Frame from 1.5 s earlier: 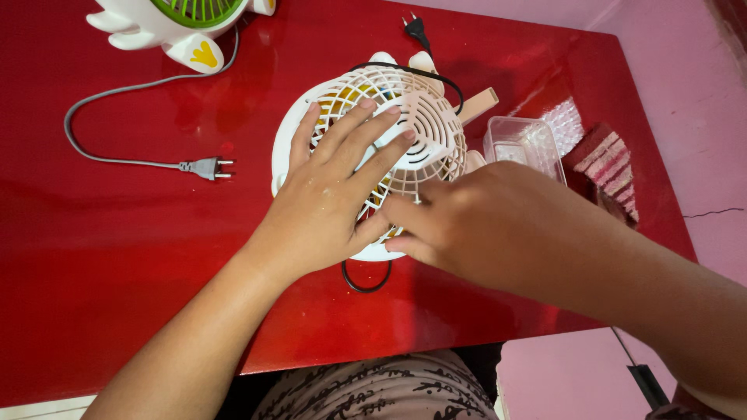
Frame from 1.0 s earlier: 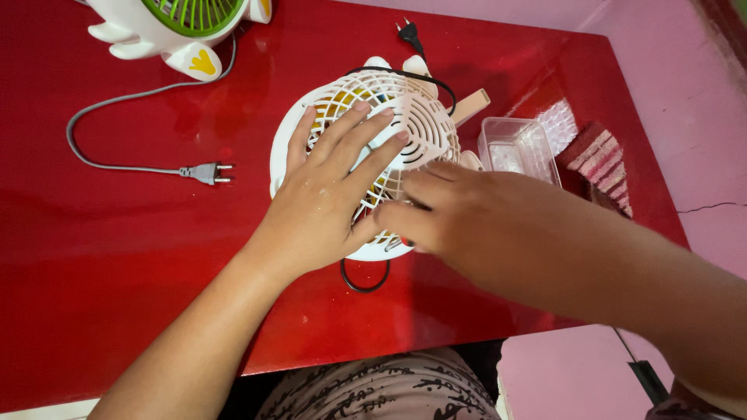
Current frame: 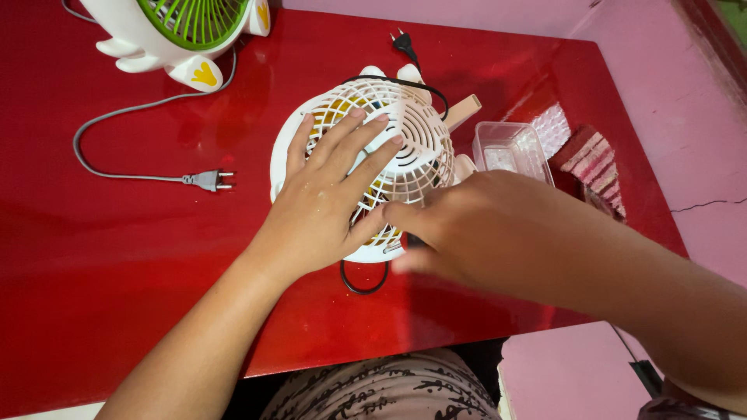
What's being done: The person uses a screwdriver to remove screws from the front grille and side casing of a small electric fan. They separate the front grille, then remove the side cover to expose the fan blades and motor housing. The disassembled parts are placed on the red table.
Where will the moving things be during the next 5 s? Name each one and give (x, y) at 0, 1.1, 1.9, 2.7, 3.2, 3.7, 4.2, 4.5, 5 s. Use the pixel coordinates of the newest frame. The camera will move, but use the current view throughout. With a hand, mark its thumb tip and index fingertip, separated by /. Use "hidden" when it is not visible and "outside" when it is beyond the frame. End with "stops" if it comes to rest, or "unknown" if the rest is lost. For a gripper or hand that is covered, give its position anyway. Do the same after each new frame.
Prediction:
yellow and white cartoon desk fan: (368, 163) (368, 164) (368, 164) (369, 164) (370, 165) (372, 161) (373, 152) (377, 150) (396, 80)
screwdriver with red and black handle: (409, 240) (404, 237) (408, 233) (410, 230) (473, 248) (434, 296) (487, 249) (461, 222) (491, 146)
left hand: (387, 214)/(400, 143) (389, 208)/(399, 141) (392, 209)/(400, 143) (395, 210)/(401, 141) (401, 204)/(400, 140) (393, 197)/(384, 125) (387, 174)/(360, 108) (384, 168)/(360, 105) (373, 153)/(315, 87)
right hand: (408, 273)/(397, 227) (402, 278)/(389, 240) (416, 262)/(406, 214) (440, 228)/(417, 208) (484, 257)/(480, 219) (439, 309)/(443, 275) (436, 262)/(455, 249) (424, 222)/(439, 227) (448, 129)/(477, 135)

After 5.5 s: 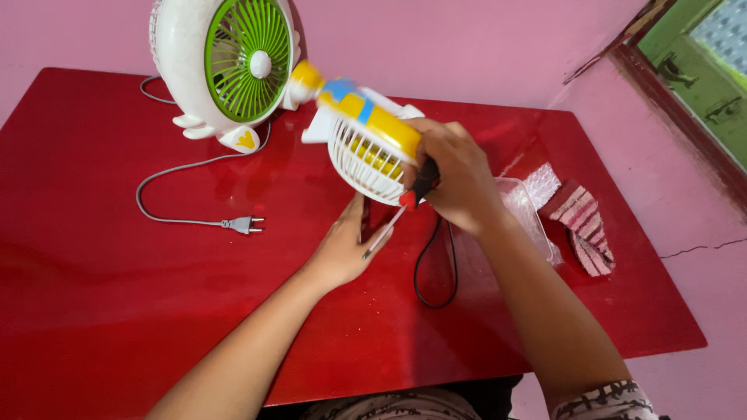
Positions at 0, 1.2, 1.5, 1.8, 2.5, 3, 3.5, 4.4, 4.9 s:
yellow and white cartoon desk fan: (371, 140) (366, 146) (362, 141) (363, 141) (361, 135) (360, 136) (335, 127) (317, 131) (378, 137)
screwdriver with red and black handle: (410, 199) (448, 228) (439, 204) (438, 213) (403, 210) (470, 190) (500, 187) (455, 199) (472, 201)
clear plastic container: (525, 222) (525, 222) (525, 222) (525, 222) (525, 222) (525, 222) (525, 222) (499, 226) (531, 240)
left hand: (393, 221)/(364, 176) (372, 229)/(361, 177) (378, 221)/(363, 171) (372, 224)/(359, 174) (332, 207)/(336, 162) (330, 204)/(333, 160) (278, 161)/(246, 133) (251, 155)/(232, 129) (318, 172)/(306, 144)
right hand: (401, 165)/(423, 151) (425, 226)/(447, 219) (429, 223)/(440, 207) (420, 226)/(431, 208) (405, 231)/(415, 220) (453, 206)/(449, 202) (476, 199)/(473, 197) (439, 214)/(440, 209) (451, 212)/(444, 197)

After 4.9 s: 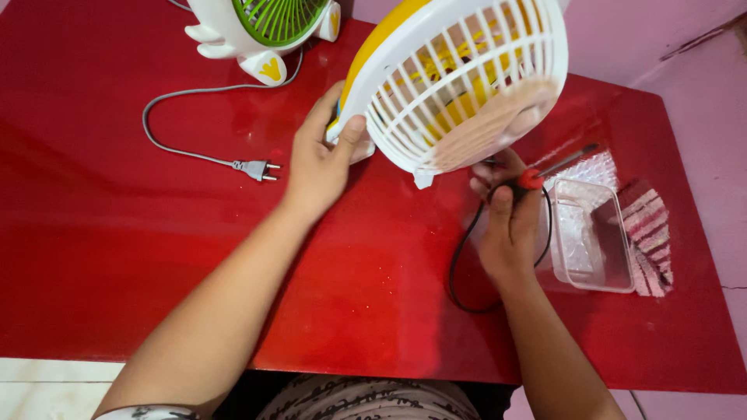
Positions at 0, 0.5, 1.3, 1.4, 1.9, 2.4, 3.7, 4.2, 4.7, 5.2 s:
screwdriver with red and black handle: (531, 180) (509, 175) (517, 166) (516, 166) (506, 168) (533, 160) (458, 213) (452, 211) (444, 240) (441, 251)
left hand: (361, 116)/(351, 81) (322, 99)/(310, 58) (480, 312)/(483, 266) (484, 324)/(487, 277) (505, 354)/(511, 306) (452, 309)/(455, 267) (308, 146)/(312, 102) (275, 133)/(273, 69) (373, 205)/(382, 164) (404, 255)/(418, 222)
right hand: (504, 188)/(498, 169) (485, 188)/(485, 162) (499, 182)/(494, 186) (498, 181)/(494, 184) (488, 186)/(484, 193) (516, 176)/(515, 177) (469, 222)/(470, 202) (443, 218)/(463, 216) (415, 230)/(417, 224) (410, 248)/(416, 241)

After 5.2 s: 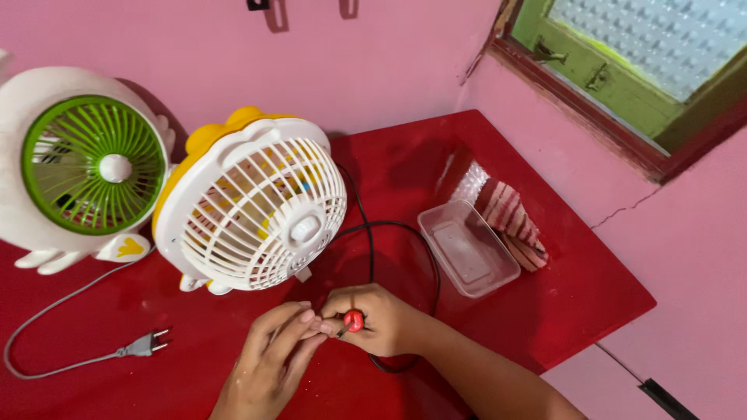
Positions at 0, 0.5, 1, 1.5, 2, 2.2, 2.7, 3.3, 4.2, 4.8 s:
yellow and white cartoon desk fan: (250, 203) (250, 203) (250, 203) (249, 206) (257, 221) (257, 221) (226, 237) (217, 233) (229, 216) (226, 221)
screwdriver with red and black handle: (354, 320) (445, 221) (408, 225) (371, 233) (360, 214) (365, 210) (333, 213) (308, 231) (346, 201) (348, 210)
left hand: (322, 341)/(310, 312) (265, 324)/(239, 311) (200, 278)/(139, 249) (227, 259)/(197, 226) (252, 280)/(236, 259) (255, 279)/(237, 263) (246, 283)/(231, 266) (219, 295)/(212, 272) (274, 308)/(242, 280) (270, 316)/(243, 286)
right hand: (324, 332)/(327, 323) (438, 227)/(442, 217) (391, 224)/(388, 207) (344, 237)/(349, 189) (337, 216)/(339, 169) (338, 211)/(338, 167) (310, 213)/(269, 174) (306, 238)/(257, 201) (322, 219)/(291, 177) (329, 222)/(291, 185)

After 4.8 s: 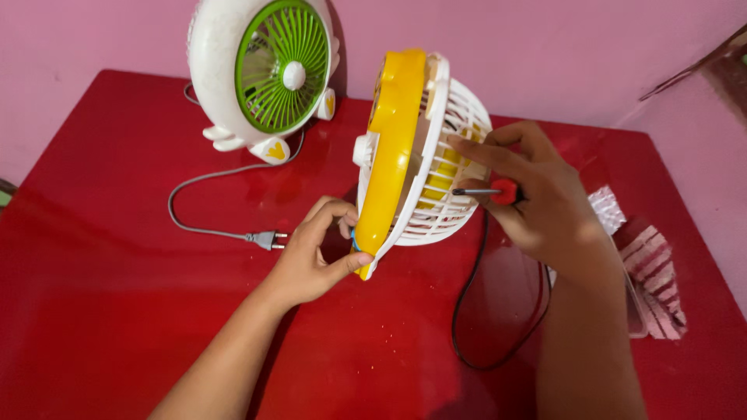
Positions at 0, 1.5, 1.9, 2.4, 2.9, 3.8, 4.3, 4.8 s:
yellow and white cartoon desk fan: (418, 157) (424, 166) (428, 170) (428, 169) (426, 165) (422, 155) (416, 143) (418, 160)
screwdriver with red and black handle: (502, 191) (433, 297) (442, 298) (441, 295) (442, 292) (434, 275) (431, 263) (431, 271)
left hand: (373, 260)/(358, 223) (368, 297)/(361, 224) (370, 298)/(364, 223) (373, 296)/(366, 222) (373, 295)/(365, 221) (366, 281)/(358, 216) (367, 259)/(357, 202) (369, 274)/(357, 214)
right hand: (471, 196)/(456, 144) (448, 305)/(438, 287) (454, 304)/(446, 289) (452, 304)/(447, 286) (460, 275)/(443, 285) (440, 290)/(444, 271) (440, 255)/(433, 262) (437, 285)/(433, 266)

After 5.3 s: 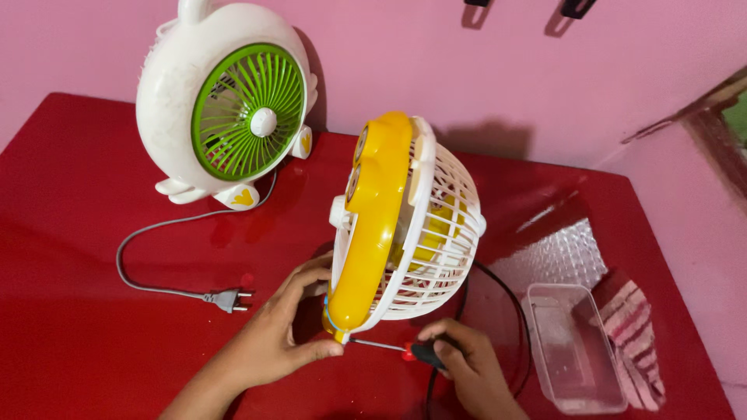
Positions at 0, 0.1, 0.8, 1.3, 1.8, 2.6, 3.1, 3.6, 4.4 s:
yellow and white cartoon desk fan: (399, 219) (402, 217) (407, 198) (426, 179) (434, 195) (445, 198) (444, 193) (445, 190) (452, 192)
screwdriver with red and black handle: (410, 351) (404, 355) (405, 325) (412, 315) (427, 329) (453, 319) (448, 316) (445, 311) (473, 306)
left hand: (346, 351)/(337, 272) (341, 343)/(333, 265) (344, 309)/(338, 241) (346, 294)/(334, 233) (357, 301)/(345, 241) (354, 303)/(356, 256) (370, 314)/(359, 246) (369, 309)/(360, 242) (390, 319)/(378, 259)
right hand: (440, 347)/(425, 342) (436, 358)/(417, 353) (445, 321)/(413, 320) (456, 323)/(429, 299) (468, 328)/(438, 317) (499, 320)/(473, 311) (491, 319)/(464, 310) (465, 337)/(466, 317) (496, 300)/(487, 291)

